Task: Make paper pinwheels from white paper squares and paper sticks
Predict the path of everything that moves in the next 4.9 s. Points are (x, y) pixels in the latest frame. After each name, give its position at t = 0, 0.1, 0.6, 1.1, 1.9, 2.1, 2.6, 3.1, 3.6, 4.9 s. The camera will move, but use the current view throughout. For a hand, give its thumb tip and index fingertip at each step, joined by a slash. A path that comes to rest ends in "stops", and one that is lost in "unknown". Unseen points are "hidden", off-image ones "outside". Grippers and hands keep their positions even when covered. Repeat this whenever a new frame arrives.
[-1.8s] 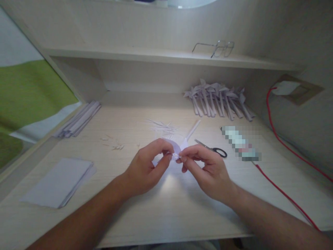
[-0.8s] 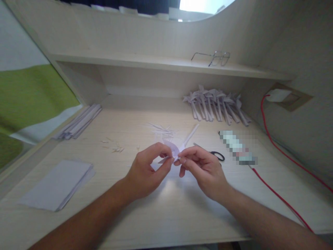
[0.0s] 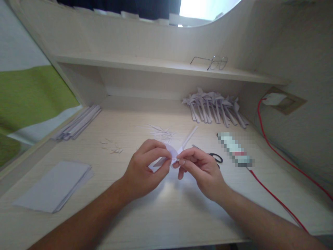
white paper pinwheel: (171, 156) (171, 155) (170, 157) (170, 158) (172, 161) (170, 162) (170, 161) (171, 151) (175, 149) (176, 153)
left hand: (167, 160)/(172, 160) (168, 160)/(173, 160) (170, 161)/(175, 160) (169, 162)/(174, 163) (169, 163)/(174, 165) (168, 164)/(172, 164) (167, 163)/(171, 164) (168, 158)/(169, 146) (175, 155)/(181, 147) (176, 166)/(177, 167)
right hand: (180, 161)/(178, 160) (180, 161)/(178, 161) (177, 163)/(178, 161) (176, 162)/(177, 163) (174, 167)/(175, 163) (174, 168)/(174, 165) (176, 168)/(172, 165) (179, 160)/(181, 158) (181, 157)/(180, 155) (182, 160)/(185, 154)

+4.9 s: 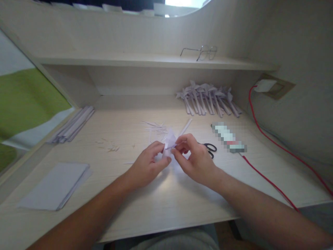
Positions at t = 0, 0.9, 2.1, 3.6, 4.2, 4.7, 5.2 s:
white paper pinwheel: (169, 145) (168, 145) (170, 149) (169, 148) (171, 153) stops
left hand: (170, 157)/(172, 159) (166, 145)/(169, 146) (172, 153)/(179, 144) (166, 148)/(162, 146) (166, 159)/(164, 153) (164, 154)/(168, 149) (165, 153)/(167, 150)
right hand: (176, 152)/(177, 145) (176, 151)/(176, 149) (176, 153)/(174, 145) (174, 148)/(179, 143) (174, 154)/(173, 152) (174, 151)/(174, 152) (175, 150)/(176, 149)

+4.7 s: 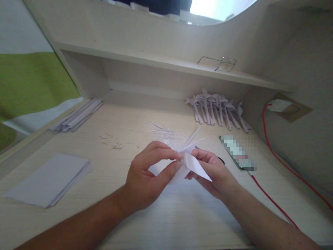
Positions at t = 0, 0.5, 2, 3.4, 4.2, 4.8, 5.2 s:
white paper pinwheel: (186, 162) (186, 162) (180, 160) (181, 173) (180, 178) (180, 172) (180, 163)
left hand: (178, 164)/(184, 159) (178, 163)/(183, 160) (174, 159)/(177, 163) (181, 172)/(178, 175) (181, 178)/(180, 178) (185, 178)/(179, 176) (179, 165)/(177, 170)
right hand: (189, 162)/(186, 162) (190, 161)/(188, 158) (180, 164)/(188, 158) (189, 165)/(190, 167) (188, 178)/(187, 170) (185, 165)/(189, 163) (188, 164)/(189, 165)

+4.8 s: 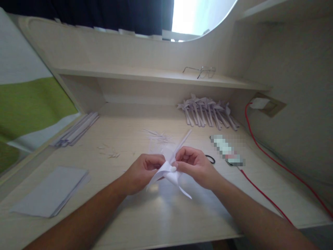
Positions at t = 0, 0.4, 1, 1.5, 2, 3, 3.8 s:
white paper pinwheel: (169, 171) (169, 163) (169, 164) (170, 170) (169, 169) (173, 166) (169, 158)
left hand: (172, 176)/(168, 175) (169, 166)/(167, 170) (167, 166)/(168, 169) (164, 168)/(163, 172) (163, 167)/(164, 172) (165, 163)/(168, 163) (166, 163)/(167, 164)
right hand: (172, 164)/(177, 163) (176, 163)/(176, 164) (174, 165)/(173, 168) (167, 170)/(167, 173) (166, 167)/(166, 172) (172, 165)/(169, 163) (170, 161)/(173, 171)

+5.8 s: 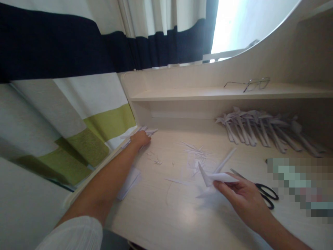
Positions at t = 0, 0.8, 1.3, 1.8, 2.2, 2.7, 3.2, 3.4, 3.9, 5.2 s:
white paper pinwheel: (212, 180) (225, 171) (253, 166) (254, 167) (251, 168) (254, 169) (262, 168) (270, 169) (246, 167) (223, 134)
white paper stick: hidden (173, 140) (219, 167) (216, 172) (213, 171) (212, 171) (209, 170) (209, 171) (208, 173) (224, 162)
right hand: (214, 181)/(214, 188) (221, 174)/(218, 176) (238, 167)/(234, 165) (233, 168)/(234, 168) (232, 168)/(231, 166) (232, 167)/(231, 167) (244, 169)/(236, 165) (250, 166)/(241, 169) (240, 169)/(232, 166) (209, 185)/(213, 192)

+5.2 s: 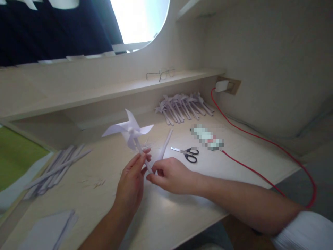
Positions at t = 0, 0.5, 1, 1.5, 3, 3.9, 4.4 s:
white paper pinwheel: (130, 129) (168, 104) (176, 102) (171, 106) stops
white paper stick: (143, 154) (178, 120) (183, 114) (179, 117) stops
white paper stick: (58, 169) (58, 169) (58, 169) (58, 169) (76, 169) (65, 177) (65, 177)
thin white paper strip: hidden (115, 195) (115, 195) (115, 195) (132, 167) hidden hidden
left hand: (144, 153)/(148, 151) (152, 160)/(152, 154) (151, 161)/(151, 155) (110, 159)/(112, 156) (84, 163)/(82, 166) outside/(46, 249) outside
right hand: (148, 177)/(155, 180) (182, 132)/(186, 133) (185, 117)/(187, 114) (148, 192)/(145, 182) (140, 176)/(137, 168) (134, 202)/(130, 190) (136, 203)/(131, 193)

